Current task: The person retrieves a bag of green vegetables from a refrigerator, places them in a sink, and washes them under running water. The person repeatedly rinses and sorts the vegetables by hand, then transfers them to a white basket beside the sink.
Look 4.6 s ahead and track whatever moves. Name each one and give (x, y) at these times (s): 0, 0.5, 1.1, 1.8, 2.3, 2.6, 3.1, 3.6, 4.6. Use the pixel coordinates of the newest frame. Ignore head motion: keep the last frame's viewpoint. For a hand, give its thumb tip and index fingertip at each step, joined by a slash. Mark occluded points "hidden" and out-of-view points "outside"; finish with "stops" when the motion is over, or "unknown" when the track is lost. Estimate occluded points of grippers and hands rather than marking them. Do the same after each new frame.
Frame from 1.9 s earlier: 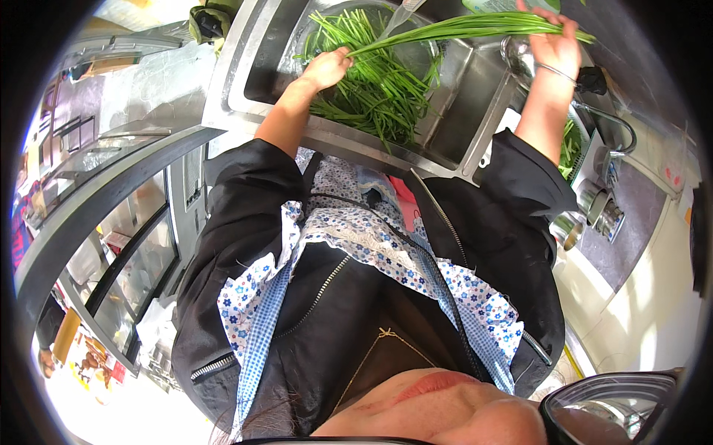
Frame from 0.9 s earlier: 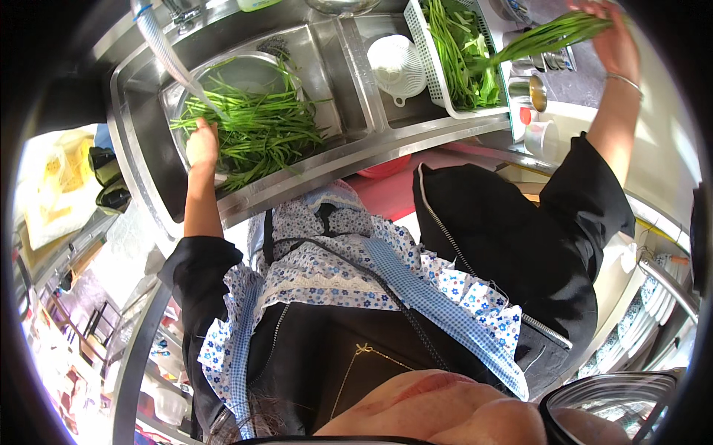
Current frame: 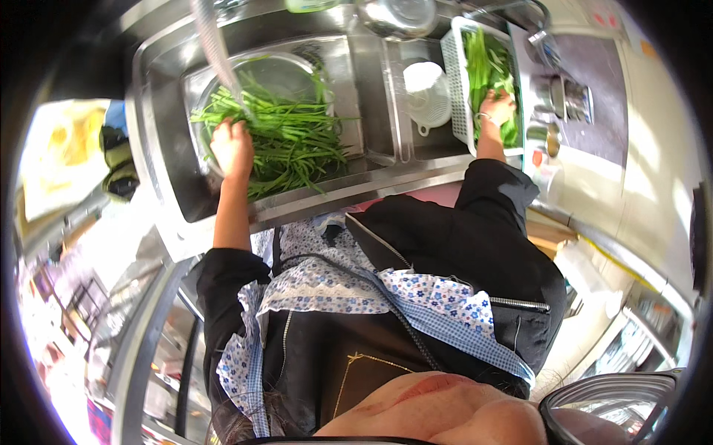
bunch of green chives: (488, 78) (400, 187) stops
thick bunch of green chives: hidden hidden (247, 141) (284, 143) (311, 148) (271, 123) (318, 68) (257, 141) (242, 161)
left hand: (245, 127)/(240, 118) (246, 162)/(254, 145) (256, 169)/(257, 165) (281, 135)/(254, 112) (294, 118)/(294, 108) (245, 108)/(242, 95) (213, 132)/(211, 137) (191, 139)/(169, 147) (234, 134)/(240, 133)
right hand: (489, 91)/(502, 92) (384, 92)/(379, 86) (265, 114)/(268, 99) (288, 91)/(289, 88) (289, 103)/(300, 86) (252, 71)/(247, 82) outside (223, 89)/(225, 97) (227, 107)/(226, 110)

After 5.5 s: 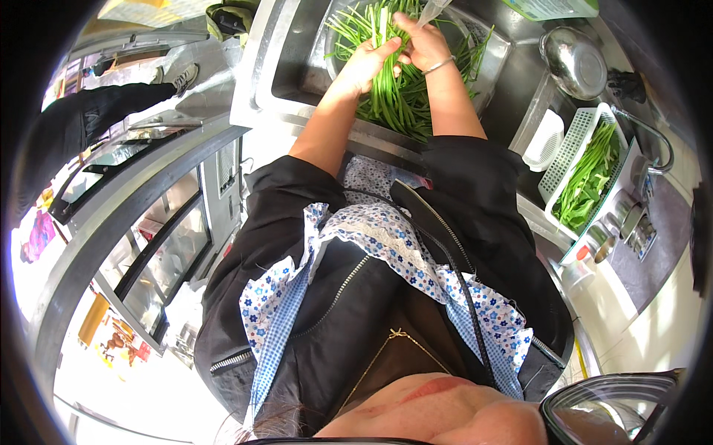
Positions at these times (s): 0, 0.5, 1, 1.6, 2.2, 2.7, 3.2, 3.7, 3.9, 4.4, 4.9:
thick bunch of green chives: (385, 67) (384, 66) (387, 61) (391, 66) (389, 64) (362, 81) (382, 67) (383, 70) (374, 71) (383, 72) (368, 76)
bunch of green chives: hidden hidden hidden hidden hidden (476, 34) (457, 38) (438, 43) (431, 45) (434, 63) (433, 63)
left hand: (401, 39)/(403, 43) (402, 42)/(404, 45) (407, 41)/(407, 45) (392, 34)/(403, 35) (408, 41)/(407, 37) (363, 45)/(364, 44) (384, 31)/(402, 30) (391, 40)/(402, 37) (374, 33)/(381, 33) (390, 41)/(404, 40) (375, 45)/(385, 44)
right hand: (400, 17)/(394, 21) (404, 18)/(401, 20) (415, 10)/(403, 20) (414, 17)/(405, 23) (414, 3)/(414, 4) (594, 20)/(589, 17) (418, 14)/(412, 18) (406, 8)/(406, 16) outside/(467, 0) (437, 7)/(433, 8) outside/(456, 4)

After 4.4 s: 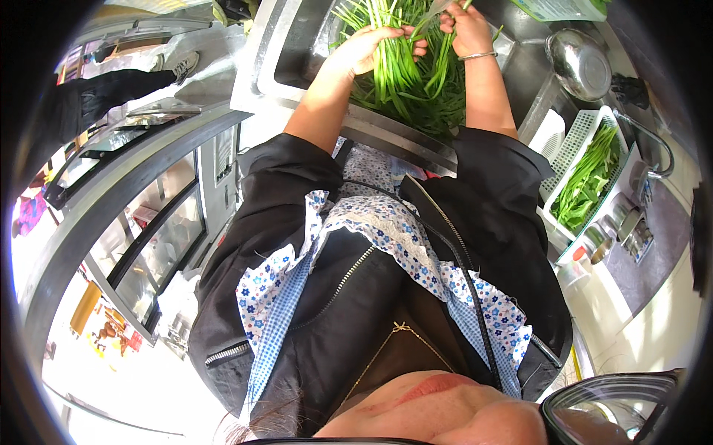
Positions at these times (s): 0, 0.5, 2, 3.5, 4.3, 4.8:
thick bunch of green chives: (392, 61) (377, 64) (381, 60) (365, 62) (394, 57) (381, 64)
bunch of green chives: (443, 56) (443, 56) (453, 53) (438, 54) (432, 61) (432, 65)
left hand: (401, 31)/(415, 31) (386, 33)/(396, 33) (392, 32)/(401, 36) (361, 33)/(369, 35) (414, 32)/(419, 28) (392, 43)/(395, 39)
right hand: (451, 2)/(447, 2) outside (474, 3)/(472, 6) (463, 14)/(449, 12) (427, 9)/(414, 8) (437, 12)/(431, 16)

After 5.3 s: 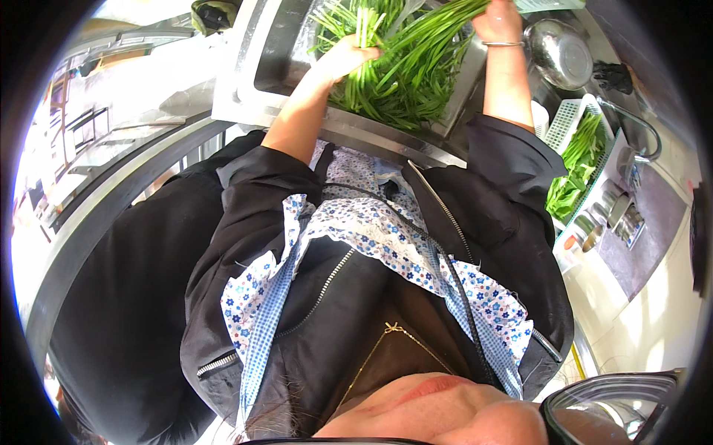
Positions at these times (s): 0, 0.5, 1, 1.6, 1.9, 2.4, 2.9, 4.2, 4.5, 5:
bunch of green chives: (435, 28) (421, 63) (410, 62) (436, 61) (409, 63) (404, 64) (402, 61) (415, 63) (413, 58) (423, 30)
left hand: (377, 53)/(377, 49) (380, 38)/(392, 34) (374, 30)/(380, 28) (357, 33)/(360, 31) (367, 27)/(372, 26) (372, 25)/(376, 28) (367, 30)/(370, 35) (381, 28)/(392, 28) (377, 34)/(381, 34) (376, 49)/(378, 46)
right hand: outside (398, 12)/(397, 19) (400, 12)/(393, 16) (433, 4)/(435, 2) (403, 13)/(401, 18) (386, 10)/(388, 18) (395, 10)/(391, 15) (404, 14)/(399, 23) (421, 0)/(410, 9) outside

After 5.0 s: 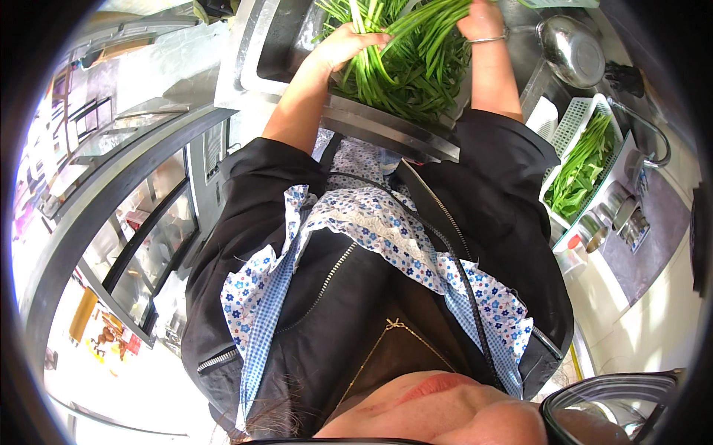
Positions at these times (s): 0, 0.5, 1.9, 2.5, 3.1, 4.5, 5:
thick bunch of green chives: (368, 58) (334, 57) (380, 46) (366, 48) (375, 49) (355, 51) (376, 46)
bunch of green chives: (432, 21) (415, 47) (421, 44) (453, 58) (422, 54) (450, 54) (425, 53)
left hand: (384, 40)/(386, 37) (325, 22)/(335, 16) (397, 25)/(402, 25) (369, 20)/(383, 21) (386, 14)/(392, 19) (369, 26)/(376, 26) (381, 11)/(395, 14)
right hand: outside outside outside outside/(443, 2) outside/(409, 5) (441, 4)/(441, 3) outside/(409, 4)

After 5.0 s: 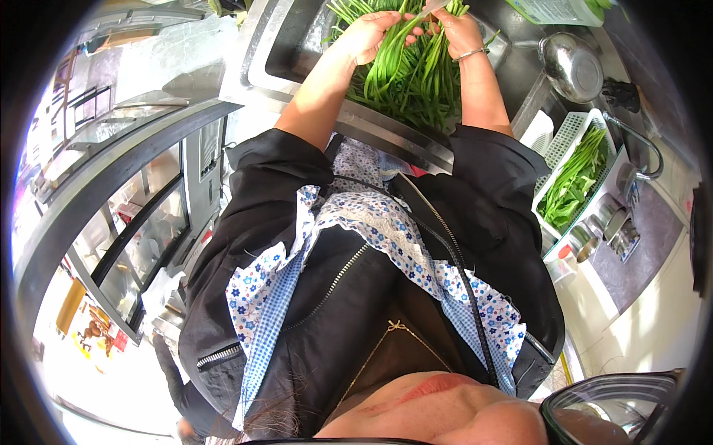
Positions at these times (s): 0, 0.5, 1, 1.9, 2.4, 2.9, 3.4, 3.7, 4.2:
thick bunch of green chives: (390, 50) (364, 54) (379, 54) (368, 54) (387, 51) hidden hidden hidden hidden
bunch of green chives: (437, 61) (449, 59) (425, 61) (447, 67) (426, 62) (453, 57) (450, 61) (453, 61) (410, 47)
left hand: (399, 16)/(412, 21) (391, 24)/(396, 27) (397, 19)/(407, 26) (376, 15)/(388, 20) (402, 19)/(411, 26) (385, 37)/(382, 35) (419, 25)/(423, 17) (411, 11)/(423, 6) (411, 17)/(408, 10)
right hand: (432, 9)/(426, 12) (454, 7)/(454, 8) (419, 8)/(417, 15) (422, 24)/(423, 22) (418, 3)/(413, 13) (490, 13)/(482, 12) (480, 13)/(474, 16) (481, 21)/(473, 20) outside

